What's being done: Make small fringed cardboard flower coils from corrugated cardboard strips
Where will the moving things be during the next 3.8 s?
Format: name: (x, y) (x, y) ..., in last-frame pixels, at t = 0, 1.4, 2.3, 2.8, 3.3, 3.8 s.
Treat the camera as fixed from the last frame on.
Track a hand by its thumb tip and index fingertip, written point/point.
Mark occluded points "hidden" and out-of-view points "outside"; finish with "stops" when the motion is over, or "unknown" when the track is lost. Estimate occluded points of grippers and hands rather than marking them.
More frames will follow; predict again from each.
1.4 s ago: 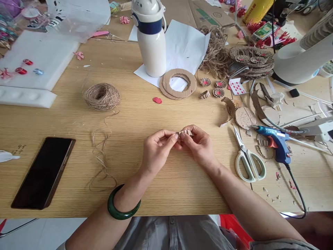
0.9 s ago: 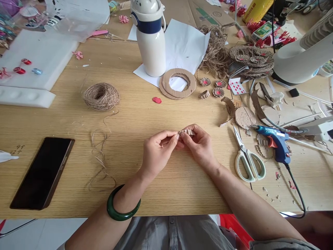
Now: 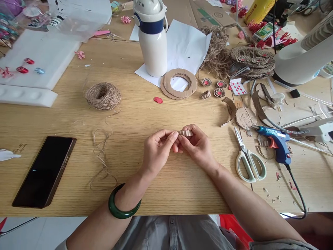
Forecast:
left hand: (177, 132)/(179, 141) (182, 134)/(183, 136) (184, 136)/(184, 137) (180, 133)/(182, 136) (180, 133)/(179, 140) (181, 133)/(183, 135)

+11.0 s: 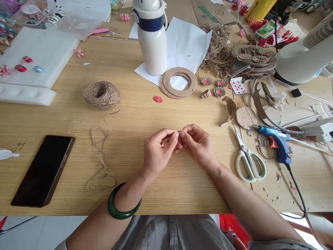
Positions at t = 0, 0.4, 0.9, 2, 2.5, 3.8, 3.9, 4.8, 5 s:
small corrugated cardboard strip: (180, 132) (181, 132) (180, 131) (180, 131) (179, 131) (177, 130) (176, 129) (176, 126) (173, 126)
left hand: (179, 133)/(181, 136) (182, 134)/(181, 135) (181, 133)/(183, 136) (180, 132)/(182, 134) (180, 132)/(180, 134) (177, 131)/(178, 132) (176, 130)/(177, 131) (176, 131)/(177, 128) (175, 129)/(174, 128)
right hand: (180, 132)/(182, 136) (181, 131)/(183, 135) (182, 132)/(182, 132) (180, 132)/(183, 130) (180, 132)/(182, 133) (182, 137)/(176, 130) (182, 138)/(175, 129) (182, 140)/(175, 125) (180, 141)/(172, 125)

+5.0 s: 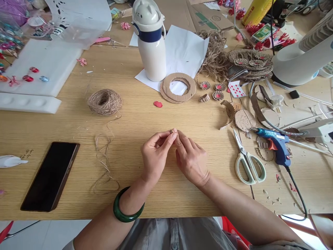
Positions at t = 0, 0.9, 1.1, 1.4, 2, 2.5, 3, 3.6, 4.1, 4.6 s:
small corrugated cardboard strip: (173, 131) (177, 136) (177, 136) (178, 138) (176, 136) (178, 135) (180, 138) (180, 135) stops
left hand: (175, 135)/(174, 134) (177, 135)/(179, 139) (177, 136)/(180, 141) (178, 137)/(181, 142) (175, 133)/(177, 136) (178, 136)/(179, 136) (179, 138)/(179, 141) (178, 138)/(178, 135) (182, 139)/(181, 134) (180, 138)/(179, 136)
right hand: (180, 146)/(172, 131) (177, 137)/(175, 139) (176, 139)/(176, 140) (177, 140)/(179, 143) (179, 140)/(178, 136) (179, 138)/(179, 138) (182, 137)/(179, 137) (180, 139)/(181, 136) (183, 136)/(184, 137) (182, 137)/(183, 137)

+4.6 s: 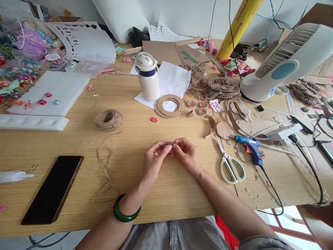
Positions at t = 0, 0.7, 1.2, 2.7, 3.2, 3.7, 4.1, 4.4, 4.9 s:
small corrugated cardboard strip: (171, 143) (176, 150) (177, 151) (181, 152) (180, 154) (181, 151) (180, 153) (180, 151) (172, 149)
blue hot glue gun: (250, 145) (248, 143) (249, 145) (276, 126) (197, 138) (196, 142) (197, 143) (196, 141) (202, 141)
left hand: (172, 146)/(171, 145) (176, 151)/(175, 150) (178, 152)/(176, 152) (180, 153)/(179, 153) (180, 155)/(180, 154) (178, 150)/(179, 150) (180, 153)/(179, 151) (180, 152)/(180, 151) (172, 146)/(173, 146)
right hand: (173, 145)/(174, 145) (250, 147)/(249, 146) (251, 155)/(254, 154) (258, 138)/(253, 136) (187, 150)/(186, 149) (186, 154)/(184, 153) (186, 154)/(185, 154) (186, 153)/(186, 153) (193, 151)/(190, 150)

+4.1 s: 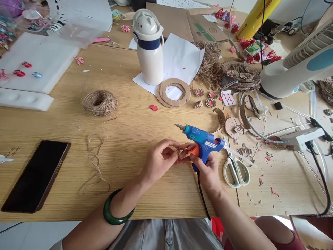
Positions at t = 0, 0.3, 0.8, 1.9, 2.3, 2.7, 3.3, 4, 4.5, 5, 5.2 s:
small corrugated cardboard strip: (181, 151) (181, 149) (172, 145) (167, 138) (168, 139) (169, 140) (169, 138) (165, 137) stops
blue hot glue gun: (202, 140) (201, 139) (209, 138) (205, 145) (204, 145) (208, 143) (204, 144) (202, 147) (198, 148) stops
left hand: (181, 150)/(180, 148) (181, 150)/(181, 148) (173, 142)/(173, 142) (166, 138)/(167, 135) (167, 138)/(167, 135) (169, 138)/(169, 135) (168, 138)/(170, 134) (166, 136)/(166, 133) (166, 136)/(167, 129) stops
right hand: (189, 153)/(187, 152) (188, 152)/(188, 152) (197, 151)/(193, 149) (199, 154)/(191, 155) (199, 154)/(191, 155) (201, 152)/(193, 151) (198, 154)/(191, 154) (195, 155)/(190, 160) (192, 159)/(189, 164) stops

